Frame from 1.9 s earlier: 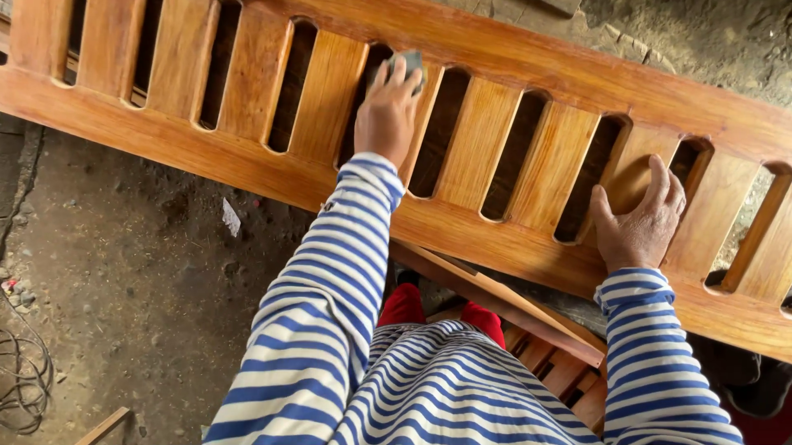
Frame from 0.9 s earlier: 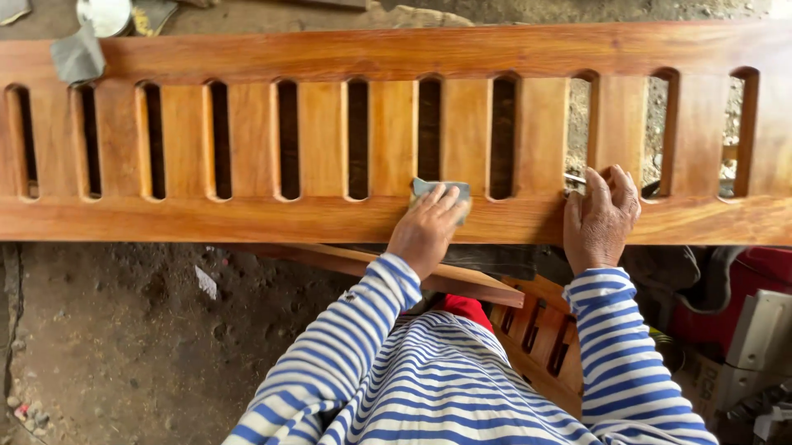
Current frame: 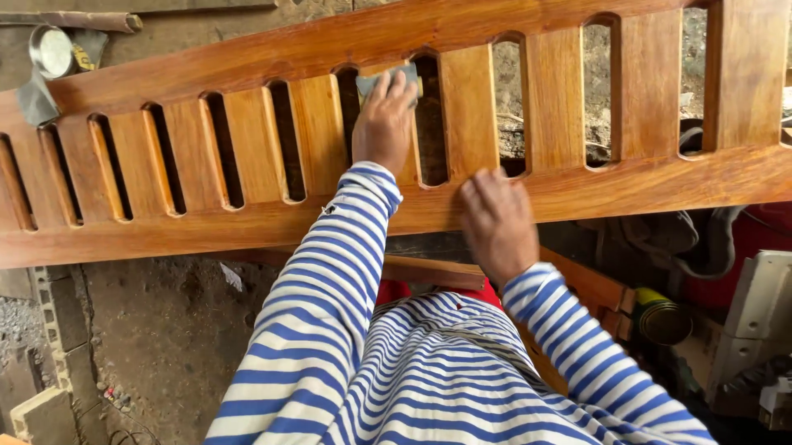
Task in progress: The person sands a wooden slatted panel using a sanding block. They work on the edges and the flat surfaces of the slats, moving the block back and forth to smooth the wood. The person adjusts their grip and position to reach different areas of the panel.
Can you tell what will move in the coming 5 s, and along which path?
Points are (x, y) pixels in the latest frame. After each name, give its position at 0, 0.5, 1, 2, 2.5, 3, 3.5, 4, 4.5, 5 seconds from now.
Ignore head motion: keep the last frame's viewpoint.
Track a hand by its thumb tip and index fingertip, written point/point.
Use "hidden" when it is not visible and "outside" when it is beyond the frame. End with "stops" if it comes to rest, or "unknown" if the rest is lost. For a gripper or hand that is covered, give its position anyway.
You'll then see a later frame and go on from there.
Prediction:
gray and yellow sanding block: (389, 85) (400, 173) (388, 96) (386, 173) (379, 132) (394, 164) (449, 44) (462, 120) (483, 166) (480, 184)
left hand: (405, 114)/(414, 86) (422, 192)/(424, 165) (411, 123)/(411, 100) (401, 189)/(406, 169) (396, 149)/(401, 126) (414, 179)/(416, 161) (466, 78)/(475, 53) (478, 143)/(491, 124) (491, 185)/(508, 167) (486, 207)/(502, 186)
right hand: (472, 214)/(464, 191) (528, 205)/(518, 193) (517, 175)/(521, 145) (520, 171)/(517, 143) (517, 171)/(517, 141) (425, 301)/(427, 300) (559, 165)/(582, 131) (555, 169)/(578, 131) (557, 170)/(579, 132) (564, 170)/(576, 142)

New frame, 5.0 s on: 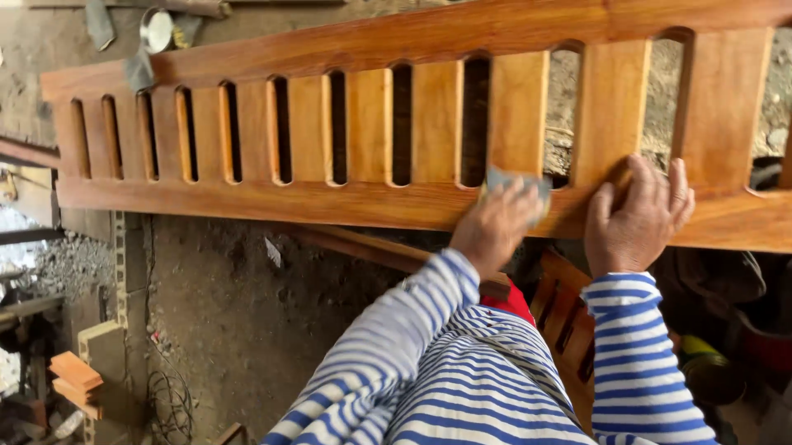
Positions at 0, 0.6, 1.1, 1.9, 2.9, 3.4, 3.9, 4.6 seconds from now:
gray and yellow sanding block: (517, 193) (247, 198) (254, 106) (259, 93) (252, 188) (203, 171) (214, 119) (204, 112)
left hand: (521, 217)/(540, 198) (267, 214)/(260, 197) (268, 123)/(274, 108) (274, 117)/(275, 96) (266, 205)/(269, 190) (219, 182)/(220, 164) (229, 139)/(234, 119) (217, 135)/(219, 116)
right hand: (609, 188)/(627, 161) (427, 162)/(460, 123) (403, 143)/(449, 121) (423, 145)/(458, 127) (427, 145)/(454, 126) (360, 154)/(397, 130) (351, 149)/(388, 131) (365, 148)/(392, 134)

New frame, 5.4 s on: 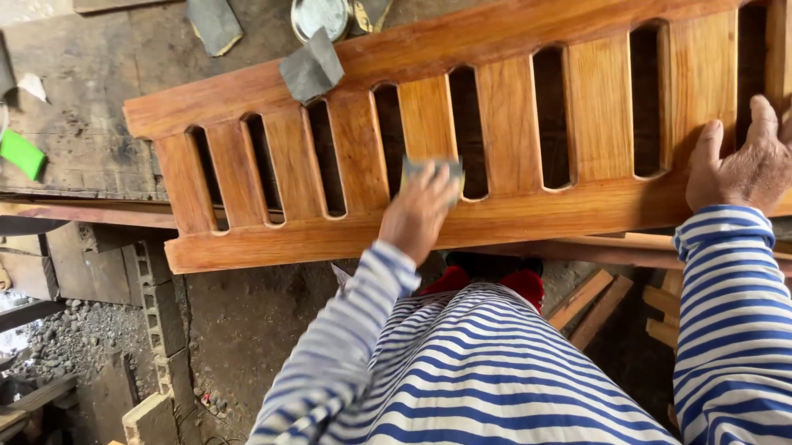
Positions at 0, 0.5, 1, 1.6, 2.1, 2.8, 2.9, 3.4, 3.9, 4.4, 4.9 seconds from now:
gray and yellow sanding block: (432, 177) (371, 197) (371, 104) (347, 265) (310, 371) (261, 292) (251, 283) (224, 265) (223, 265) (180, 266) (272, 211)
creased gray sandpaper sheet: (311, 68) (311, 68) (311, 68) (311, 68) (311, 68) (311, 68) (311, 68) (290, 7) (284, 2) stops
left hand: (438, 200)/(457, 176) (375, 218)/(384, 195) (385, 134)/(387, 104) (351, 271)/(346, 257) (295, 378)/(310, 367) (250, 298)/(257, 295) (239, 289)/(247, 286) (204, 262)/(211, 259) (202, 260)/(210, 257) (163, 264)/(166, 260) (291, 225)/(283, 200)

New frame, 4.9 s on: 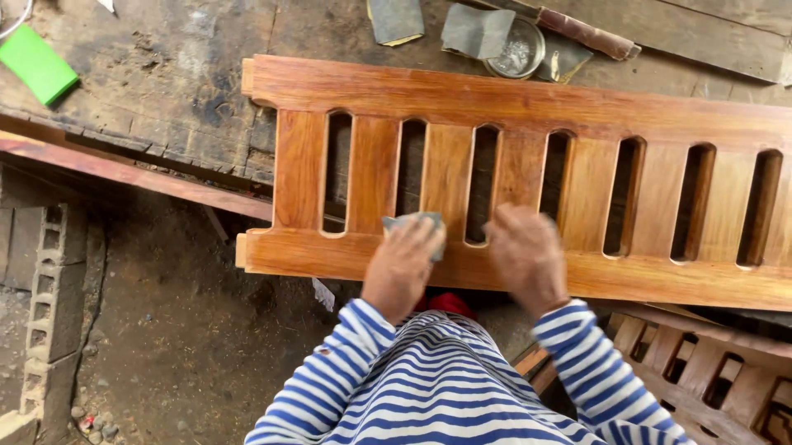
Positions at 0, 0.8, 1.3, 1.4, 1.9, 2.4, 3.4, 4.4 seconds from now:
gray and yellow sanding block: (415, 235) (434, 196) (495, 249) (503, 248) (500, 229) (521, 152) (438, 134) (423, 239)
left hand: (428, 253)/(440, 228) (449, 215)/(463, 194) (503, 268)/(521, 246) (509, 269)/(527, 249) (509, 252)/(527, 228) (534, 181)/(546, 158) (454, 163)/(464, 140) (433, 263)/(450, 240)
right hand: (495, 233)/(487, 224) (585, 195)/(619, 168) (590, 193)/(624, 167) (589, 193)/(623, 169) (592, 193)/(625, 170) (589, 196)/(621, 170) (590, 198)/(621, 174) (612, 166)/(662, 146)

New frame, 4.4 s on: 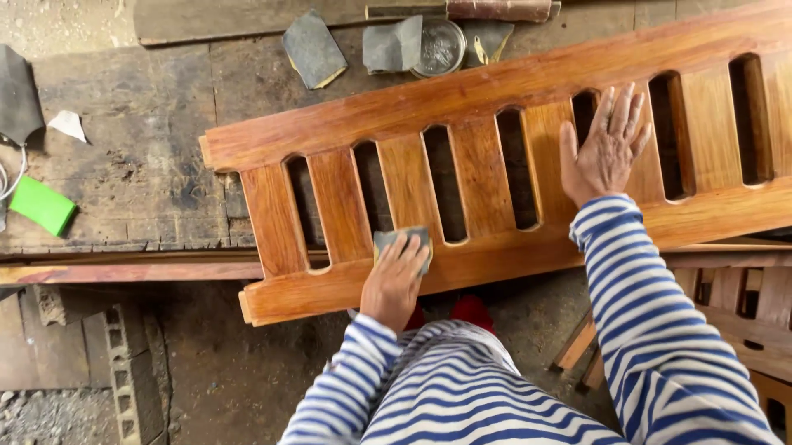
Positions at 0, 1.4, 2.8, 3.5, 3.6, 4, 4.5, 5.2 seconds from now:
gray and yellow sanding block: (403, 250) (384, 248) (352, 190) (345, 200) (345, 247) (276, 265) (266, 170) (267, 165)
left hand: (420, 270)/(428, 244) (398, 274)/(401, 256) (367, 213)/(377, 189) (363, 220)/(369, 197) (357, 263)/(363, 242) (281, 290)/(285, 264) (288, 190)/(285, 168) (296, 179)/(289, 162)
right hand: (562, 124)/(609, 88) (329, 160)/(319, 166) (493, 169)/(505, 145) (494, 170)/(505, 149) (494, 170)/(505, 149) (496, 168)/(507, 148) stops

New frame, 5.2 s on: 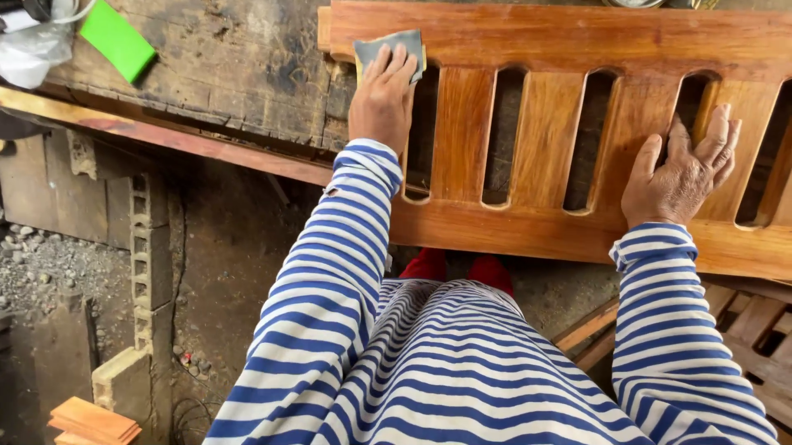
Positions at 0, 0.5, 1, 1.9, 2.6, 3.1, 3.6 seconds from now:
gray and yellow sanding block: (390, 58) (472, 244) (462, 222) (577, 240) (427, 228) (755, 260) (528, 281)
left hand: (417, 85)/(416, 61) (477, 256)/(494, 237) (477, 238)/(484, 218) (584, 263)/(597, 240) (442, 244)/(441, 223) (736, 286)/(772, 272) (529, 293)/(536, 280)
right hand: (657, 138)/(674, 123) (659, 133)/(676, 116) (666, 177)/(688, 141) (736, 204)/(767, 174) (769, 216)/outside outside (683, 263)/(744, 235)

